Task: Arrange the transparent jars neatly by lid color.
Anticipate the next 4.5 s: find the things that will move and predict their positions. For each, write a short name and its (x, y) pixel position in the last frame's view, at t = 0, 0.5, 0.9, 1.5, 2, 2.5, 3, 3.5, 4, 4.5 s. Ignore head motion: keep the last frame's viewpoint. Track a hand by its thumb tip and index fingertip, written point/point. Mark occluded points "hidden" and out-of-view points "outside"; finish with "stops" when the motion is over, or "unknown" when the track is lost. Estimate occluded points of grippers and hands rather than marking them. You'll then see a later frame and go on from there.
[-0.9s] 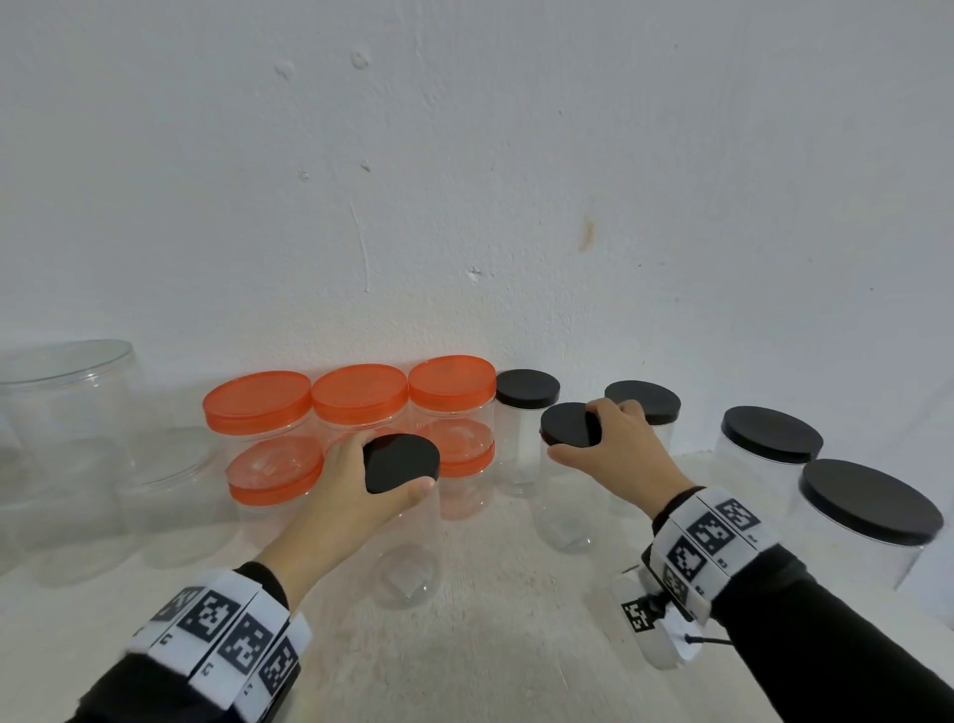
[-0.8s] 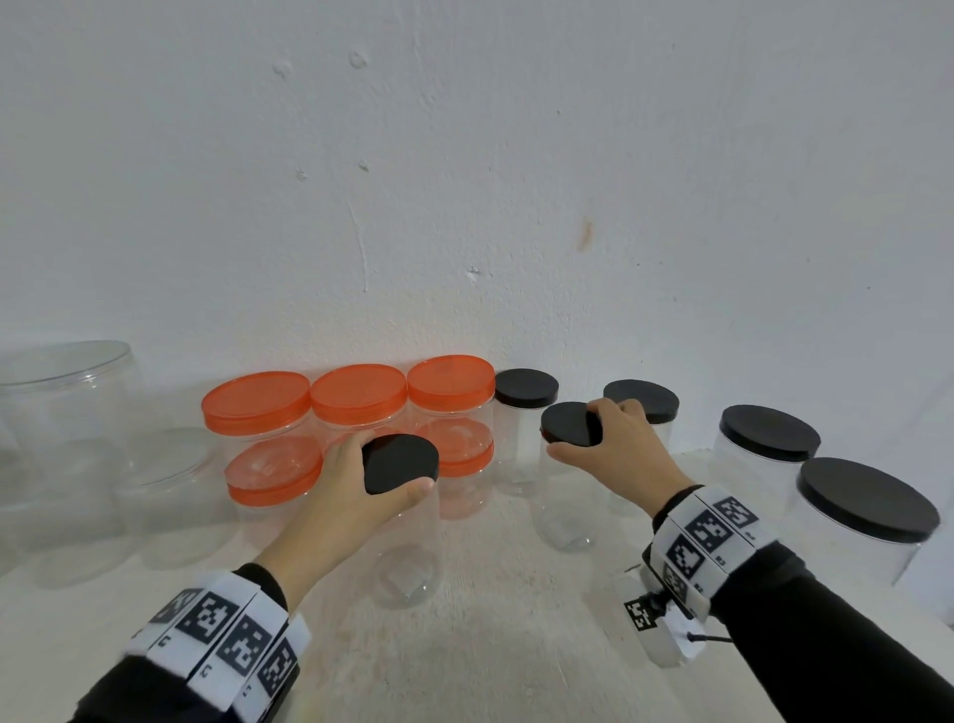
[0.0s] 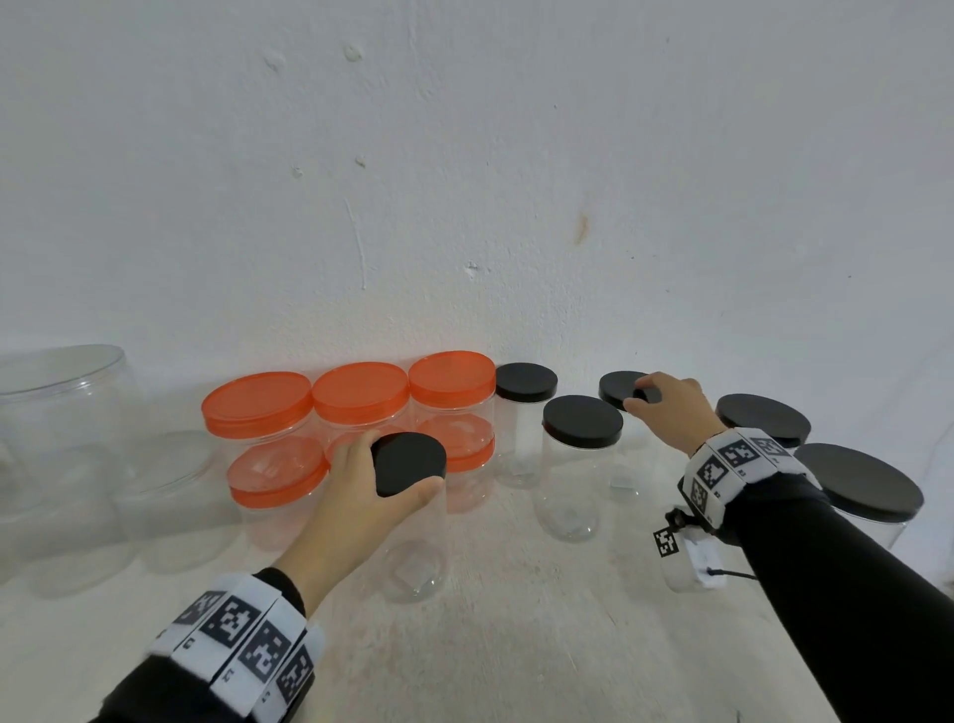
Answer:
clear jar with black lid: (628, 438) (613, 414) (582, 404) (581, 399) stops
clear jar with black lid: (845, 523) (845, 523) (845, 523) (845, 523) (845, 523) (845, 523) (830, 536) (760, 527) (657, 406) (641, 397)
right hand: (628, 400)/(637, 384) (603, 388)/(618, 370) (579, 391)/(586, 369) (578, 390)/(590, 354) (594, 366)/(612, 334) (759, 431)/(766, 395) (818, 501)/(836, 467) (714, 488)/(726, 439) (629, 383)/(656, 359) (627, 382)/(651, 365)

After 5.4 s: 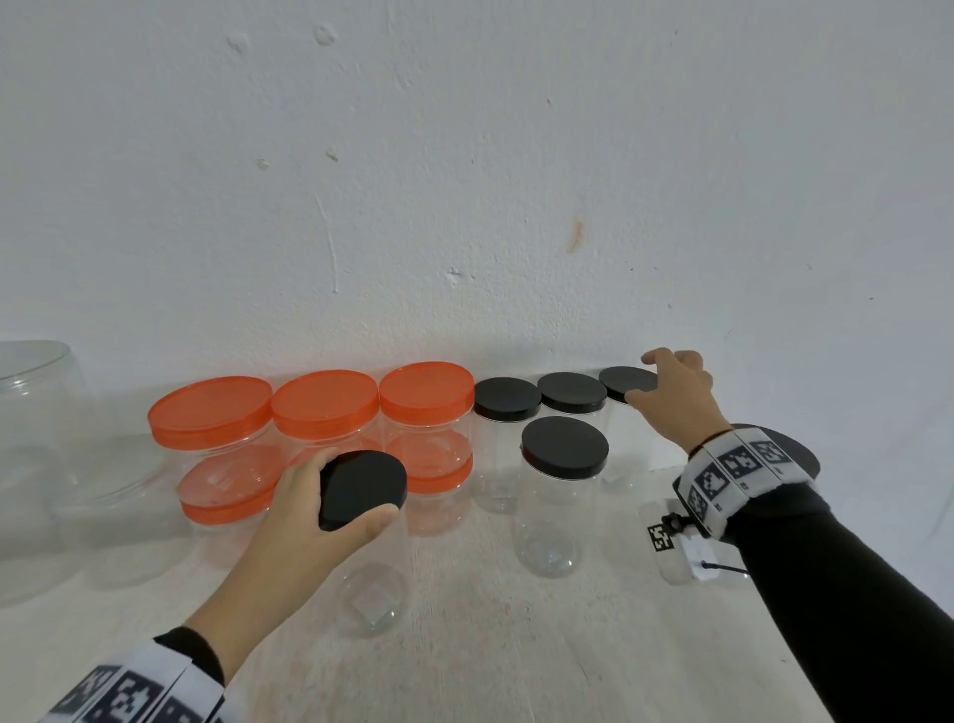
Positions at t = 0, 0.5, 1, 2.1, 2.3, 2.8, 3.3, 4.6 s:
clear jar with black lid: (367, 546) (368, 548) (369, 547) (372, 551) (416, 556) (533, 498) stops
clear jar with black lid: (556, 498) (556, 498) (556, 498) (556, 498) (557, 499) (595, 480) (603, 478) (605, 482)
clear jar with black lid: (623, 428) (670, 425) stops
clear jar with black lid: (769, 477) (745, 513) (678, 475) (687, 464) (687, 464) (687, 464) (687, 464) (673, 470)
left hand: (397, 513)/(355, 450) (393, 516)/(353, 447) (397, 514)/(350, 445) (406, 512)/(367, 462) (461, 512)/(415, 457) (569, 457)/(533, 417) (578, 450)/(526, 413) (574, 464)/(515, 413)
right hand: (640, 393)/(648, 362) (717, 454)/(740, 434) (659, 429)/(678, 410) (547, 445)/(565, 399) (535, 465)/(558, 421) (581, 447)/(597, 405) (585, 442)/(599, 397) (656, 439)/(665, 399)

